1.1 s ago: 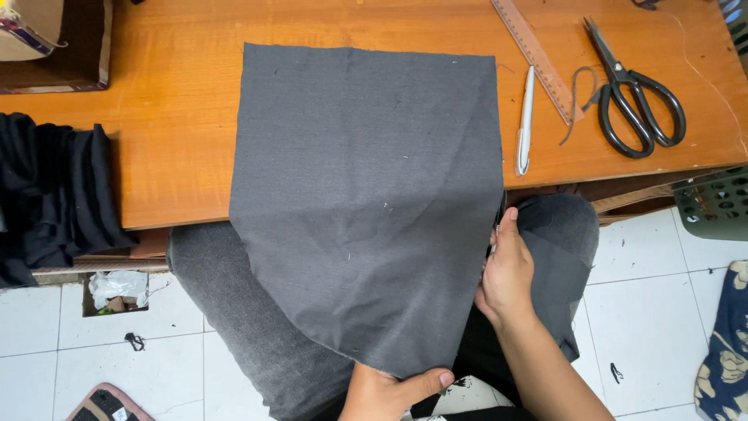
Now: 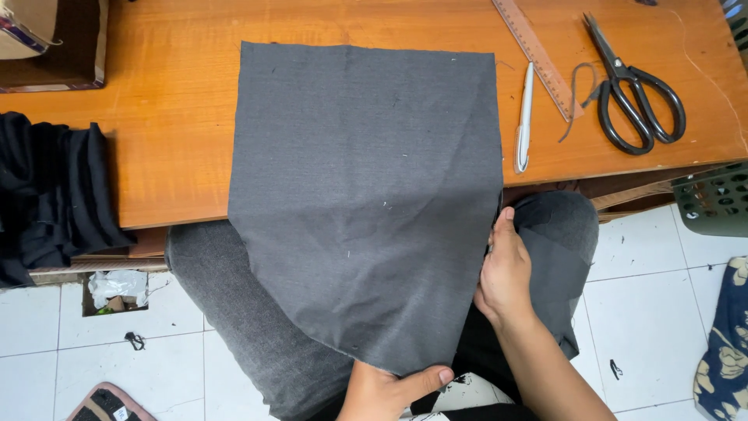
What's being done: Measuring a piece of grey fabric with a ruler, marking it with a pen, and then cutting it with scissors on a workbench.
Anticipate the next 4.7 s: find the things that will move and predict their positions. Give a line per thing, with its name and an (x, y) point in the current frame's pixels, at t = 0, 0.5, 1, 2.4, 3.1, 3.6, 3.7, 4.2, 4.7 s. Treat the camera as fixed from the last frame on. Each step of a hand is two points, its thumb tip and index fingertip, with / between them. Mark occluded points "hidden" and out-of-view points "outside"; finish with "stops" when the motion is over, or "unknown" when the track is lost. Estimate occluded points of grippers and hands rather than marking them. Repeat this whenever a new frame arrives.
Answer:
small black thread snips: (497, 220) (495, 226) (496, 225) (499, 211) (501, 207) stops
left hand: (451, 366)/(421, 307) (449, 367)/(425, 310) (451, 367)/(421, 306) (450, 374)/(418, 312) (449, 379)/(416, 316) (449, 381)/(416, 319) (448, 382)/(414, 317) (445, 385)/(416, 323) (442, 391)/(417, 324)
right hand: (510, 210)/(473, 215) (512, 212)/(496, 250) (510, 213)/(492, 245) (511, 212)/(470, 209) (511, 208)/(470, 208) (515, 209)/(474, 203) (514, 208)/(473, 203) (514, 208)/(475, 207) (512, 206)/(473, 212)

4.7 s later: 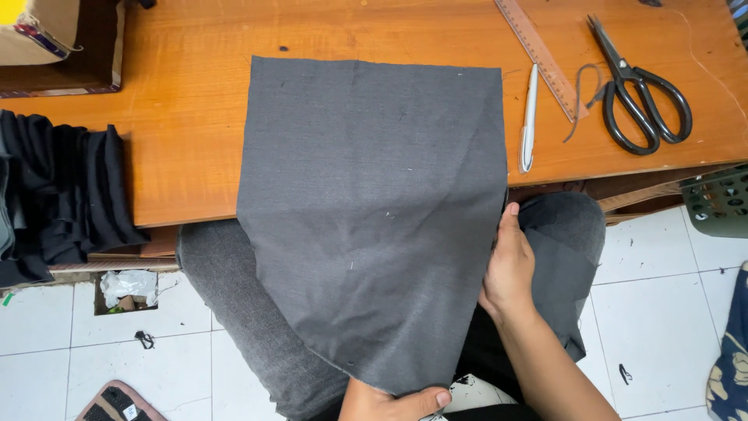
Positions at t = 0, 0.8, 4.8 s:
right hand: (516, 206)/(477, 212) (515, 206)/(476, 211) (510, 201)/(495, 244)

